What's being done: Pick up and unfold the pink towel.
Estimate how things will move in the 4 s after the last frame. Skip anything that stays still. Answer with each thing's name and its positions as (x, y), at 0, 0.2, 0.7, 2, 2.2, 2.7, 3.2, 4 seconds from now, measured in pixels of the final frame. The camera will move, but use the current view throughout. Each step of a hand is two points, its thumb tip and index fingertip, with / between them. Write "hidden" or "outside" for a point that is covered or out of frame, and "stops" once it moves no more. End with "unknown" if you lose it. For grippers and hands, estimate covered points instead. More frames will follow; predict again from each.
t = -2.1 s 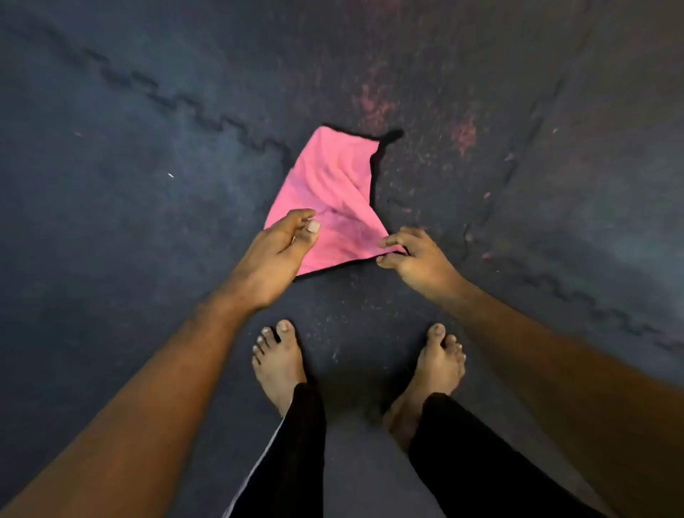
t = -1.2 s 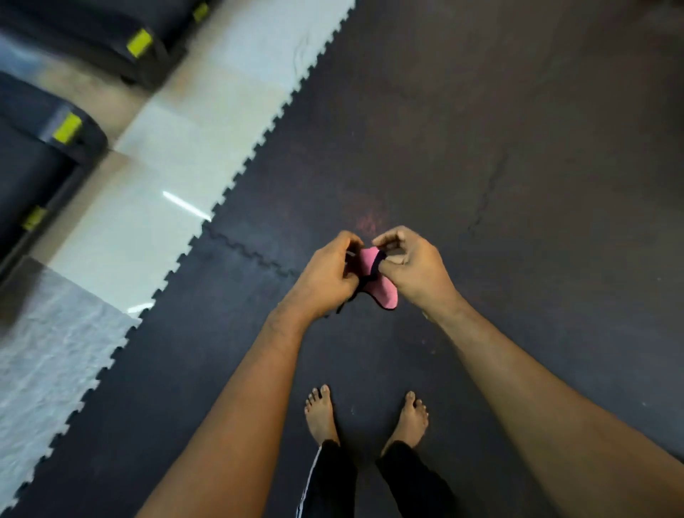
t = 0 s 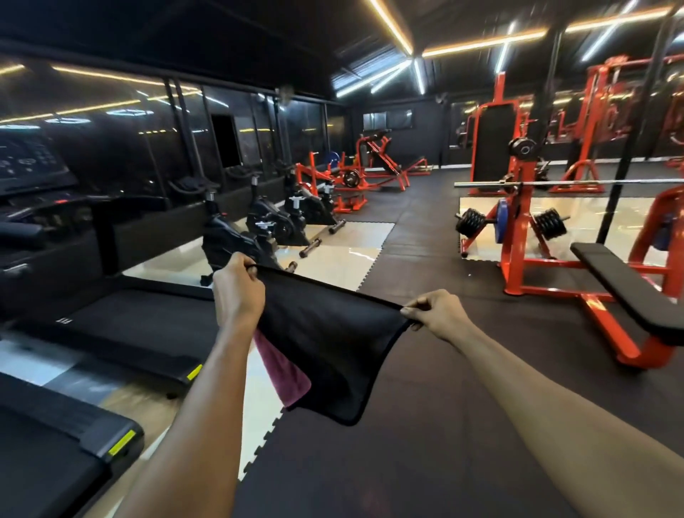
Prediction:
pink and black towel: (324, 336) (322, 333) (328, 381) (335, 411) (324, 395) (337, 410) (327, 405) (358, 354)
left hand: (245, 276)/(251, 266) (243, 288)/(253, 281) (286, 294)/(284, 305) (320, 336)/(327, 337) (318, 329)/(329, 334) (309, 330)/(322, 334) (305, 337)/(316, 340) (326, 283)/(328, 278)
right hand: (405, 314)/(406, 315) (410, 307)/(408, 311) (382, 299)/(371, 296) (375, 372)/(377, 364) (363, 368)/(356, 348) (365, 381)/(374, 370) (355, 368)/(371, 354) (345, 307)/(358, 305)

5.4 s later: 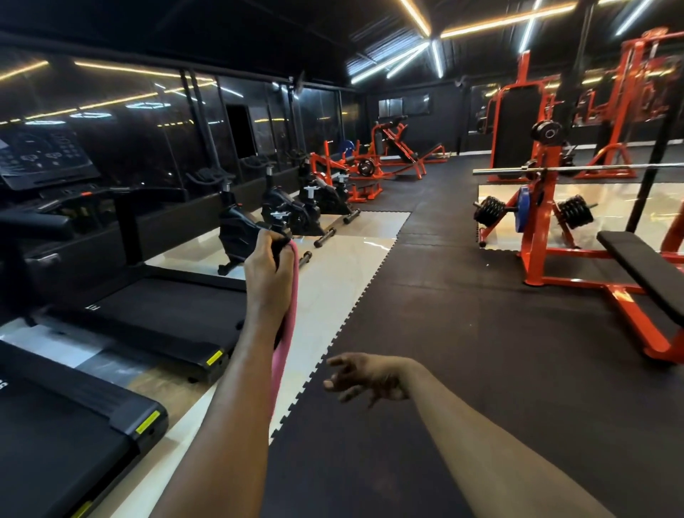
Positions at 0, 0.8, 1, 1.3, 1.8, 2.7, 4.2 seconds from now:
pink and black towel: (284, 326) (306, 322) (312, 313) (327, 311) (336, 341) (347, 351) outside
left hand: (284, 248)/(290, 246) (220, 282)/(220, 285) (227, 289)/(227, 282) (239, 289)/(245, 279) (262, 308)/(257, 312) (311, 352)/(315, 340) outside
right hand: (323, 386)/(327, 364) (378, 308)/(378, 305) (386, 293)/(388, 293) (411, 284)/(412, 288) (391, 292)/(398, 292) (362, 320)/(348, 307) outside

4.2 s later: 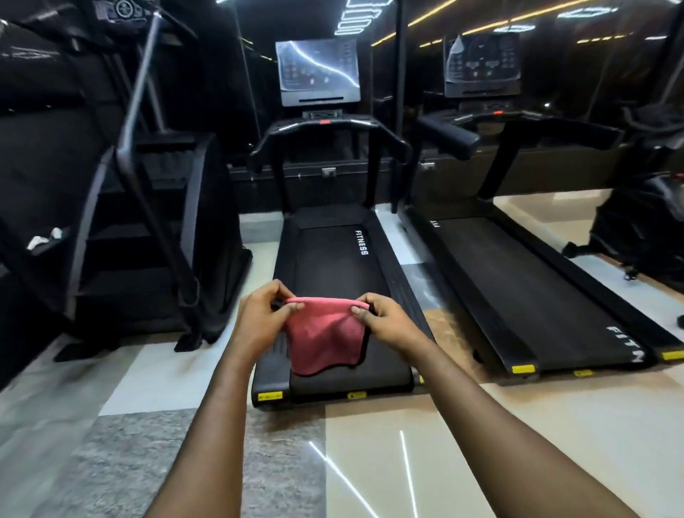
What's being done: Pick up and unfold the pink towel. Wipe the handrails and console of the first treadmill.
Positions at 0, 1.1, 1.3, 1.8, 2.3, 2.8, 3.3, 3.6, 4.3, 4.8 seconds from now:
pink and black towel: (325, 334) (278, 192) (276, 179) (265, 121) (252, 147) stops
left hand: (301, 308)/(293, 307) (259, 179)/(257, 175) (251, 170)/(249, 166) (237, 144)/(237, 144) (242, 156)/(246, 155) stops
right hand: (349, 309)/(350, 315) (284, 182)/(278, 179) (283, 171)/(277, 168) (270, 119)/(265, 117) (247, 147)/(244, 150) stops

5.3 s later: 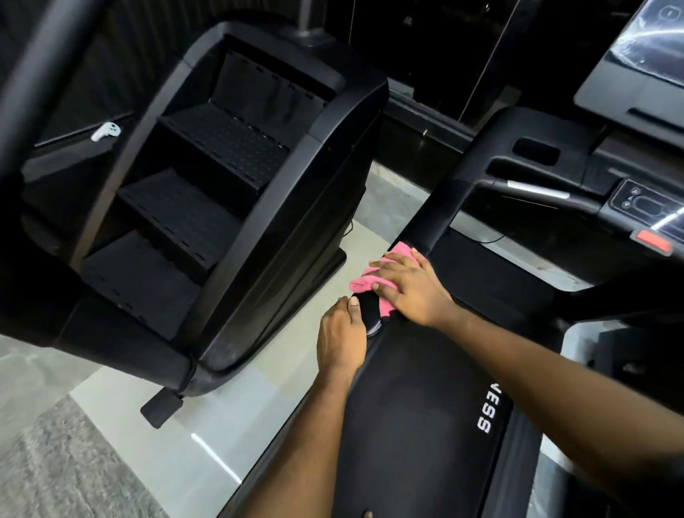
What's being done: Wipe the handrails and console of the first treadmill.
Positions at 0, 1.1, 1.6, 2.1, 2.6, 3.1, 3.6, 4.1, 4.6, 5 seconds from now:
pink and black towel: (386, 277) (412, 243) (416, 239) (419, 241) (427, 229) (439, 204) (447, 191) (444, 193) (455, 199) (465, 204)
left hand: (350, 301)/(353, 306) (368, 270)/(364, 268) (374, 272)/(371, 280) (377, 274)/(369, 269) (397, 256)/(386, 246) (396, 257)/(385, 245) (417, 229)/(406, 220) stops
right hand: (376, 283)/(365, 274) (391, 246)/(385, 240) (398, 243)/(390, 239) (404, 248)/(396, 240) (416, 239)/(406, 230) (430, 204)/(420, 207) (433, 189)/(429, 190) (432, 194)/(422, 199) (446, 204)/(449, 189) (463, 197)/(455, 204)

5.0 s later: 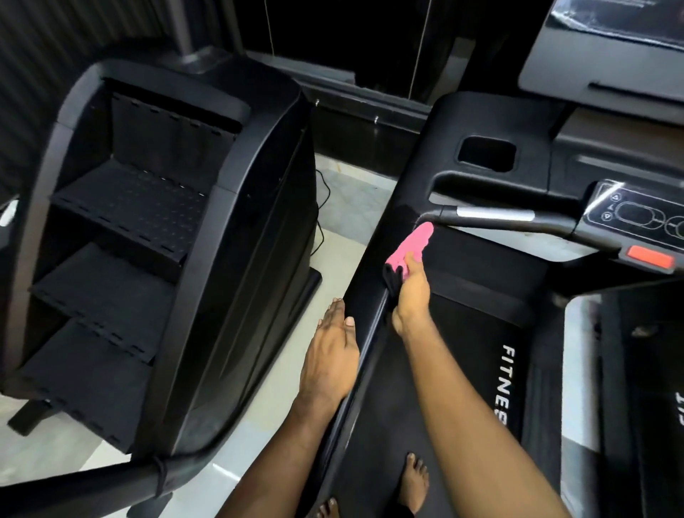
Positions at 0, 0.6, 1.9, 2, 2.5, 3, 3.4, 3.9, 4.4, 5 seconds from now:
pink and black towel: (408, 254) (396, 269) (400, 273) (390, 298) (384, 314) (366, 350) (352, 381) (347, 371) (332, 434) (328, 463)
left hand: (347, 318)/(338, 298) (347, 319)/(339, 297) (346, 319)/(339, 298) (347, 318)/(339, 297) (331, 337)/(333, 307) (308, 406)/(322, 373) (304, 402)/(320, 372) (259, 437)/(280, 411) (270, 444)/(296, 421) (273, 455)/(296, 423)
right hand: (401, 252)/(398, 250) (393, 264)/(402, 259) (393, 262)/(397, 264) (385, 289)/(388, 285) (384, 309)/(389, 298) (364, 341)/(378, 324) (347, 375)/(366, 351) (329, 369)/(388, 363) (324, 441)/(336, 410) (336, 453)/(333, 423)

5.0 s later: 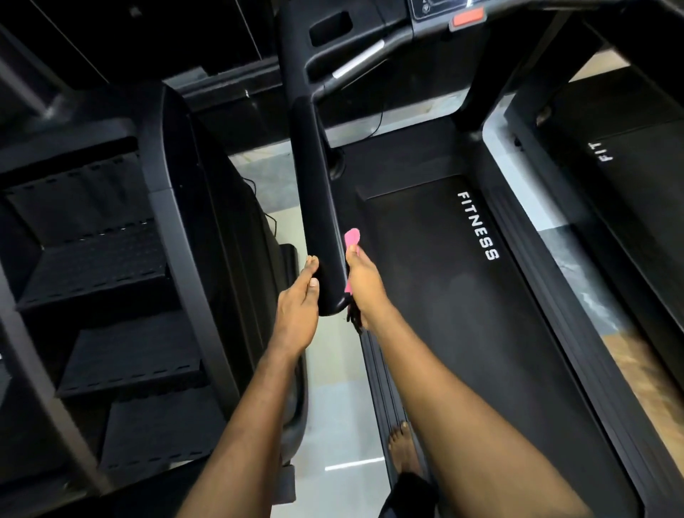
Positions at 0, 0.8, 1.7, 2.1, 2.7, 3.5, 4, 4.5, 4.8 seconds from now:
pink and black towel: (351, 262) (353, 287) (344, 226) (338, 210) (322, 133) (325, 137) (327, 163) (329, 171) (347, 239)
left hand: (313, 281)/(315, 259) (307, 282)/(314, 261) (306, 244)/(318, 224) (300, 177)/(304, 162) (319, 141)/(304, 137) stops
right hand: (346, 240)/(341, 246) (362, 272)/(348, 278) (341, 203)/(338, 199) (335, 189)/(334, 183) (319, 115)/(320, 115) (323, 117)/(307, 138) (325, 144)/(310, 165) (326, 145)/(317, 165) (342, 207)/(331, 220)

